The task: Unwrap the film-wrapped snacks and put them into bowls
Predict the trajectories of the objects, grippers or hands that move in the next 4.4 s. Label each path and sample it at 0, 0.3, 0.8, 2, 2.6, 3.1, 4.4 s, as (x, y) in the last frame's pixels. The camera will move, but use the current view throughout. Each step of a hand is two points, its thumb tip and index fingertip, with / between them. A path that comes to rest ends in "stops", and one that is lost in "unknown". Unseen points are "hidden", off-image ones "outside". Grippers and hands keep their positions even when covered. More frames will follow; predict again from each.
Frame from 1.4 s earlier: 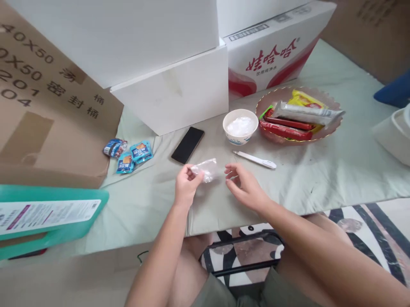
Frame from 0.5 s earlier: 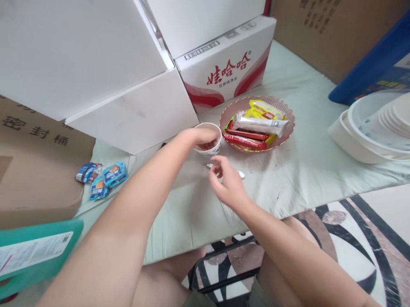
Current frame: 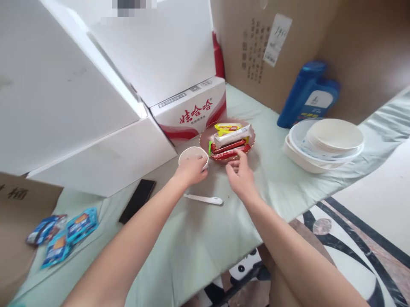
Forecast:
paper bowl holding crumpled film: (193, 160) (208, 146) (227, 134) (244, 99) stops
pink scalloped dish of snacks: (227, 140) (242, 127) (250, 104) (231, 86) stops
stack of paper bowls: (333, 140) (333, 140) (333, 140) (333, 140) (333, 140) (333, 140) (322, 128)
left hand: (205, 170)/(205, 167) (218, 155)/(219, 154) (233, 145)/(234, 143) (245, 117)/(247, 109) (139, 242)/(139, 245) (127, 249)/(134, 246) (315, 149)/(316, 151)
right hand: (227, 166)/(228, 156) (245, 143)/(245, 145) (248, 119)/(251, 115) (260, 144)/(258, 141) (178, 242)/(176, 245) (174, 254)/(174, 254) (291, 164)/(291, 168)

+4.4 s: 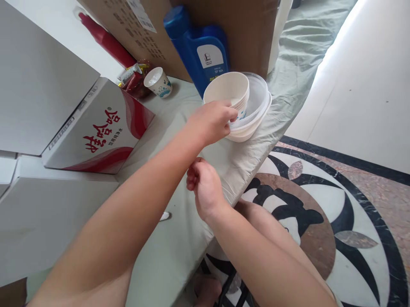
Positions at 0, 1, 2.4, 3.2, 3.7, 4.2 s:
stack of paper bowls: (227, 96) (96, 240) (92, 242) (33, 217) (144, 117) (231, 112)
clear plastic bowl: hidden (113, 224) (114, 235) (102, 247) stops
white utility knife: (164, 217) (160, 220) (177, 199) (175, 194) (167, 199) (166, 200)
left hand: (226, 126)/(230, 127) (101, 261)/(107, 255) (81, 272)/(81, 269) (46, 253)/(36, 257) (139, 150)/(139, 141) (178, 143)/(170, 119)
right hand: (190, 167)/(192, 171) (150, 238)/(147, 237) (175, 215)/(173, 212) (176, 212)/(173, 210) (166, 220)/(164, 211) (171, 215)/(168, 208)

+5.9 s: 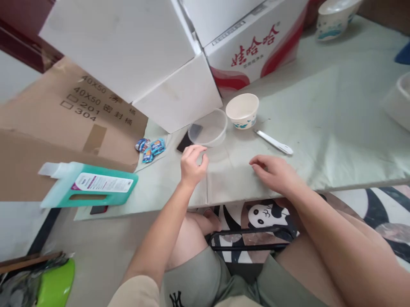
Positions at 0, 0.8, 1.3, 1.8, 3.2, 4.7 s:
white utility knife: (274, 142) (274, 142) (274, 142) (274, 142) (268, 142) (221, 168)
bundle of blue snack packets: (158, 147) (158, 147) (157, 148) (158, 151) (208, 159) (184, 153)
sheet of clear wrapping film: (158, 147) (158, 147) (159, 148) (159, 151) (209, 159) (185, 153)
left hand: (204, 156)/(209, 152) (160, 152)/(154, 149) (158, 151)/(156, 148) (149, 152)/(151, 156) (206, 162)/(202, 152) (174, 153)/(175, 150)
right hand: (255, 166)/(249, 167) (197, 177)/(199, 181) (196, 181)/(199, 184) (200, 184)/(201, 189) (258, 150)/(262, 140) (220, 168)/(224, 175)

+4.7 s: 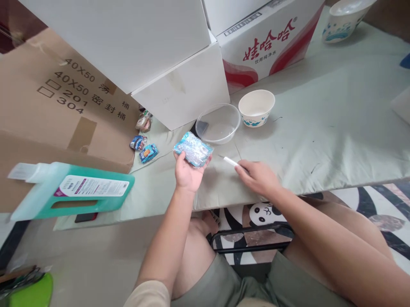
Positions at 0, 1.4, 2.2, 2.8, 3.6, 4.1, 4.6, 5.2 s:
white utility knife: (237, 166) (282, 147) (278, 142) (281, 148) stops
bundle of blue snack packets: (193, 149) (231, 172) (232, 161) (231, 161) (230, 163) (228, 166) (229, 165) (237, 165)
sheet of clear wrapping film: (193, 149) (216, 168) (222, 163) (228, 165) (229, 179) (228, 182) (221, 177) (214, 172)
left hand: (186, 149)/(186, 146) (208, 159)/(204, 161) (198, 168)/(195, 161) (208, 172)/(209, 174) (211, 166)/(207, 171) (205, 162)/(200, 172) unknown
right hand: (237, 166)/(239, 174) (241, 171)/(231, 165) (274, 148)/(264, 144) (258, 164)/(252, 166) (248, 168)/(245, 151) (229, 175)/(228, 155) (233, 171)/(229, 157) (233, 166)/(235, 163)

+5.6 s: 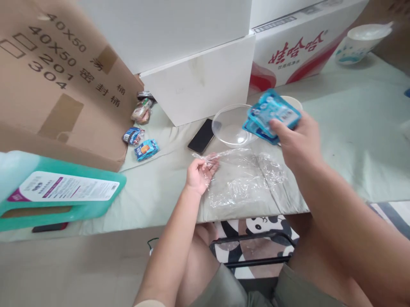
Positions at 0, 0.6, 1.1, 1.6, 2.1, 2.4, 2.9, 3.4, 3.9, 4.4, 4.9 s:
bundle of blue snack packets: (272, 116) (237, 126) stops
sheet of clear wrapping film: (240, 178) (241, 179) (245, 169) (243, 166) (245, 165) (239, 171) (236, 167) (240, 170) (243, 172) (242, 176) (237, 176)
left hand: (205, 161)/(207, 158) (218, 164)/(212, 158) (211, 148)/(207, 150) (203, 145)/(203, 150) (209, 155)/(202, 151) (194, 146)/(193, 150) (204, 153)/(200, 154) (199, 152)/(197, 152) (211, 165)/(205, 163) (205, 162)/(199, 162) (203, 167)/(198, 167)
right hand: (267, 120)/(275, 123) (263, 160)/(262, 149) (270, 156)/(271, 149) (272, 148)/(272, 153) (282, 141)/(276, 152) (279, 142)/(274, 153) (263, 159)/(265, 157) (270, 156)/(271, 154) (272, 156)/(279, 147) (276, 163)/(280, 164) (273, 161)/(272, 160)

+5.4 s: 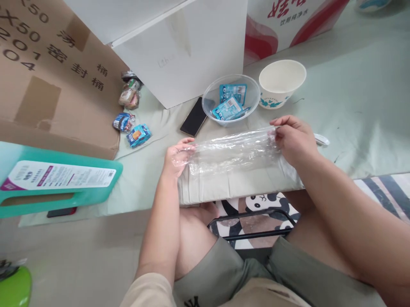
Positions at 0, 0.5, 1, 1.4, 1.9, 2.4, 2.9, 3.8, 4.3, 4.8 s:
sheet of clear wrapping film: (233, 151) (228, 150) (227, 158) (226, 157) (231, 183) (226, 154) (234, 151) (227, 151) (232, 152) (232, 145)
left hand: (196, 150)/(193, 149) (195, 149)/(195, 147) (185, 144)/(190, 147) (193, 151)/(190, 139) (196, 166)/(205, 145) (195, 140)/(195, 134) (222, 145)/(222, 145) (209, 140)/(203, 148) (225, 147)/(223, 150) (223, 152)/(221, 144)
right hand: (274, 129)/(276, 126) (260, 143)/(265, 124) (263, 150)/(258, 142) (260, 161)/(254, 148) (248, 153)/(244, 141) (240, 157)/(240, 159) (243, 146)/(239, 146) (242, 142)/(239, 148) (242, 144)/(239, 147) (244, 149)/(243, 150)

